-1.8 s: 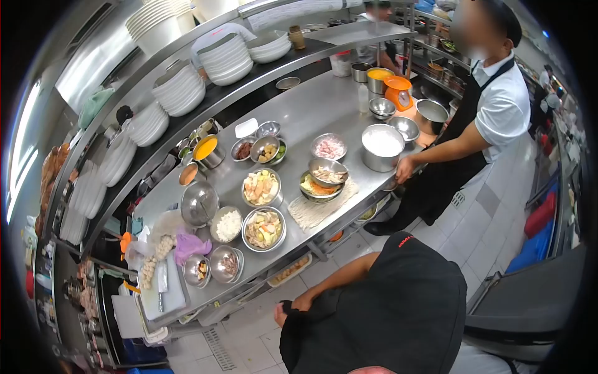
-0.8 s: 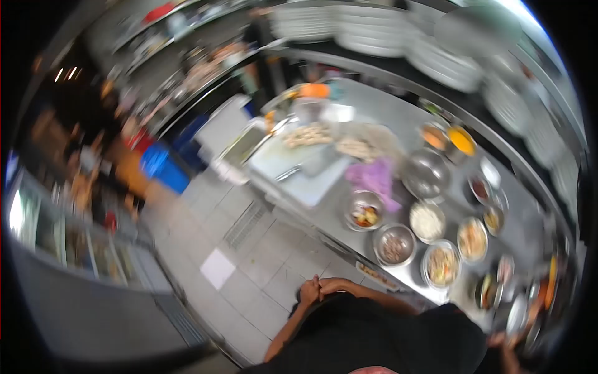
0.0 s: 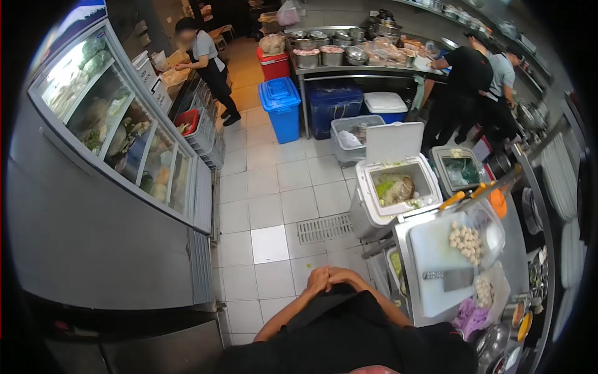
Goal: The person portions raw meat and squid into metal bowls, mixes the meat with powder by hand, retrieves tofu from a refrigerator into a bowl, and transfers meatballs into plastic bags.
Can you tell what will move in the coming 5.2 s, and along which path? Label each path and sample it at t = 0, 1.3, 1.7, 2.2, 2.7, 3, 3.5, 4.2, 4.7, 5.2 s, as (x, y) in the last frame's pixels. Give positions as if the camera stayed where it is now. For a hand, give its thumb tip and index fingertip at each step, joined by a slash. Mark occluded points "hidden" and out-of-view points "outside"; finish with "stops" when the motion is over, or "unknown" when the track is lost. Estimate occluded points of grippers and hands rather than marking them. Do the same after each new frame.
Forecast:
steel bowl of red meat: hidden (298, 34) (298, 34) (298, 34) (294, 25) (291, 28) (288, 31) (286, 32) (287, 31) (284, 35)
left hand: (328, 262)/(327, 272) (270, 152)/(268, 157) (277, 50)/(276, 52) (293, 36)/(292, 39) (287, 28)/(286, 27) (284, 32)/(283, 31) (282, 35)/(281, 35) (281, 37)/(278, 37) (283, 36)/(280, 36) (280, 41)/(277, 41)
right hand: (327, 287)/(328, 281) (321, 97)/(324, 97) (320, 54)/(322, 54) (316, 28)/(316, 28) (290, 29)/(288, 27) (288, 29)/(287, 28) (289, 23)/(286, 23) (288, 37)/(285, 36) (291, 25)/(287, 25) (290, 29)/(289, 28)

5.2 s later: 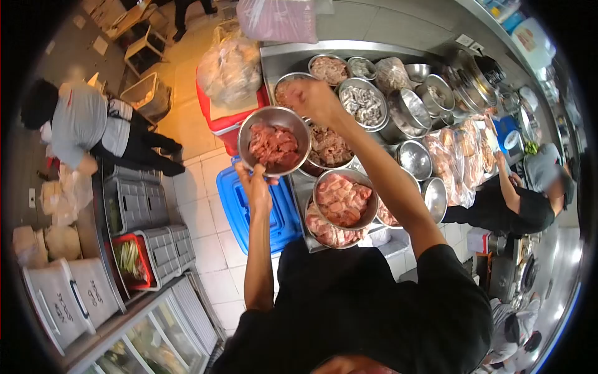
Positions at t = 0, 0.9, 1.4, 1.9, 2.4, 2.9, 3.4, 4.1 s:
steel bowl of red meat: (274, 141) (295, 132) (256, 190) (257, 194) (277, 174) (270, 182) (274, 179) (288, 179)
steel bowl for marinated meat: (435, 199) (435, 199) (435, 199) (435, 199) (435, 199) (435, 201) (438, 199) (419, 173)
left hand: (262, 162)/(252, 160) (280, 152)/(270, 149) (251, 215)/(239, 217) (247, 221)/(242, 221) (260, 198)/(261, 191) (255, 205)/(258, 201) (255, 207)/(254, 201) (254, 190)/(264, 175)
right hand: (292, 103)/(288, 92) (307, 99)/(305, 95) (373, 94)/(368, 82) (451, 131)/(451, 128) (447, 183)/(451, 178) (441, 181)/(445, 180) (444, 178)/(447, 174) (441, 161)/(439, 152)

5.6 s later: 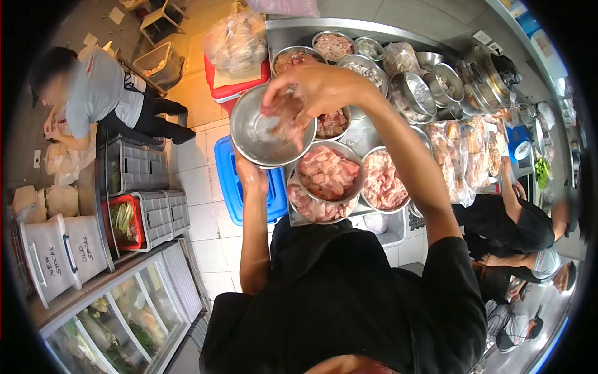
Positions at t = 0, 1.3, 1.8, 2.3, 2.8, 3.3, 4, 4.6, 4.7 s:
steel bowl for marinated meat: (272, 126) (266, 139) (255, 131) (269, 117) (269, 115) (278, 117) (270, 115) (290, 121) (285, 125)
steel bowl for squid: (431, 193) (431, 193) (431, 193) (431, 193) (426, 193) (427, 193) (467, 194) (432, 131) (367, 114)
portion of marinated raw meat: (286, 110) (266, 150) (265, 143) (277, 130) (279, 127) (288, 129) (281, 126) (289, 129) (288, 134)
left hand: (238, 139)/(246, 128) (239, 152)/(245, 141) (244, 140)/(256, 128) (254, 126)/(268, 119) (257, 119)/(273, 113) (266, 124)/(279, 120) (258, 123)/(271, 115) (261, 126)/(270, 117) (263, 131)/(273, 120)
right hand: (303, 116)/(276, 101) (314, 112)/(310, 102) (336, 92)/(335, 87) (400, 147)/(400, 136) (443, 202)/(446, 201) (447, 200)/(445, 205) (470, 215)/(471, 221) (449, 153)/(454, 147) (405, 121)/(404, 118)

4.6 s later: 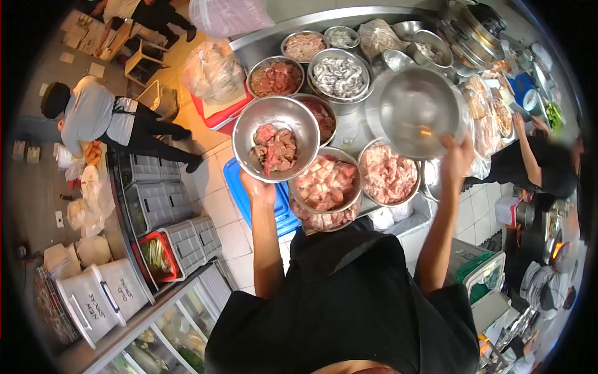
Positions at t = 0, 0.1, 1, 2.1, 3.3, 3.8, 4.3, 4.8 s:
steel bowl for squid: (420, 112) (339, 119) (260, 155) (272, 138) (277, 133) (277, 139) hidden hidden
portion of raw squid pieces: hidden hidden (339, 55) (274, 148) (279, 142) (272, 143) hidden hidden
left hand: (246, 154)/(253, 142) (251, 157)/(258, 144) (230, 174)/(235, 160) (243, 157)/(251, 140) (249, 149)/(254, 135) (238, 145)/(249, 131) unknown
right hand: (445, 132)/(449, 124) (382, 114)/(382, 109) (341, 47)/(332, 31) (340, 82)/(335, 76) (313, 47)/(308, 40) (260, 117)/(247, 106) (354, 72)/(359, 75) (388, 228)/(392, 219)

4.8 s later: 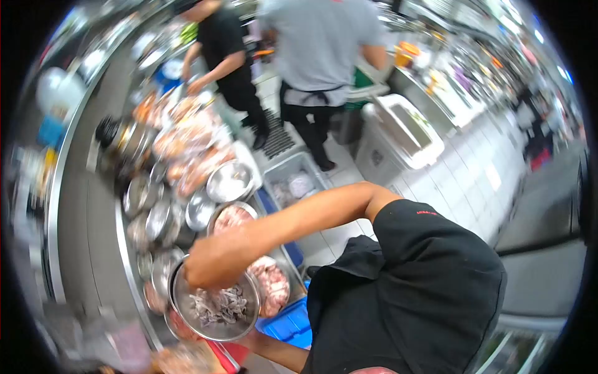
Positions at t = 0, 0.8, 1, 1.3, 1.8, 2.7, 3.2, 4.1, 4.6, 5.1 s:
steel bowl for marinated meat: hidden hidden hidden (481, 144) (503, 125) (510, 101) (504, 91) (499, 85) stops
steel bowl for squid: hidden (456, 166) (483, 151) (514, 143) (524, 174) (525, 110) (519, 85) (502, 59) stops
portion of marinated raw meat: hidden hidden hidden (477, 144) (501, 125) (508, 101) (504, 93) (499, 87) stops
portion of raw squid pieces: hidden (456, 167) (481, 152) (512, 142) (522, 174) (524, 110) (519, 86) (501, 60) stops
right hand: (214, 280)/(209, 277) (480, 164)/(482, 166) (494, 159)/(494, 161) (520, 156)/(519, 155) (524, 179)/(523, 181) (527, 116)/(527, 117) (522, 92)/(521, 92) (504, 64)/(503, 64) stops

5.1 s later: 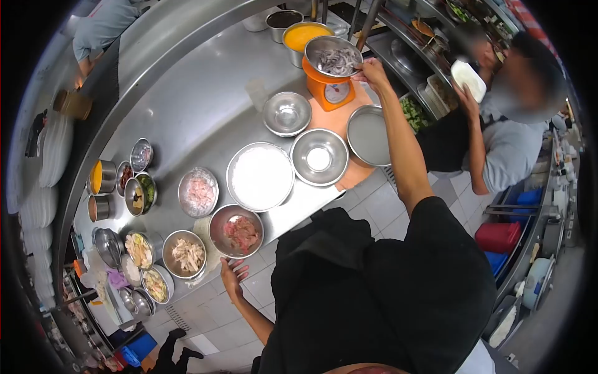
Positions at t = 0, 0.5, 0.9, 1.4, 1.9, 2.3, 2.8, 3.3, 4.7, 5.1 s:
steel bowl for marinated meat: (236, 231) (236, 231) (236, 231) (236, 230) (218, 235) (270, 105) (324, 59) (326, 61) (214, 183) (230, 172)
steel bowl for squid: (333, 57) (328, 59) (329, 60) (311, 63) (228, 134) (232, 126) stops
portion of marinated raw meat: (240, 233) (240, 233) (240, 233) (242, 233) (226, 238) (272, 118) (323, 69) (322, 71) (222, 190) (237, 182)
portion of raw squid pieces: (336, 62) (329, 63) (329, 63) (312, 68) (228, 140) (236, 135) (250, 127) (250, 127) (250, 127) hidden
left hand: (220, 256)/(230, 254) (219, 257)/(230, 256) (218, 255)/(226, 255) (225, 250)/(225, 252) (209, 260)/(211, 256) (241, 123)/(243, 127) (309, 66)/(311, 72) (312, 65)/(310, 74) (211, 202)/(216, 189) (218, 193)/(225, 191)
right hand: (355, 62)/(357, 62) (352, 57)/(356, 59) (358, 53)/(361, 60) (335, 62)/(333, 65) (239, 122)/(243, 114) (313, 133)/(309, 135) (342, 194)/(339, 196) (270, 172)/(268, 169) (235, 154)/(237, 156) (231, 167)/(221, 163)

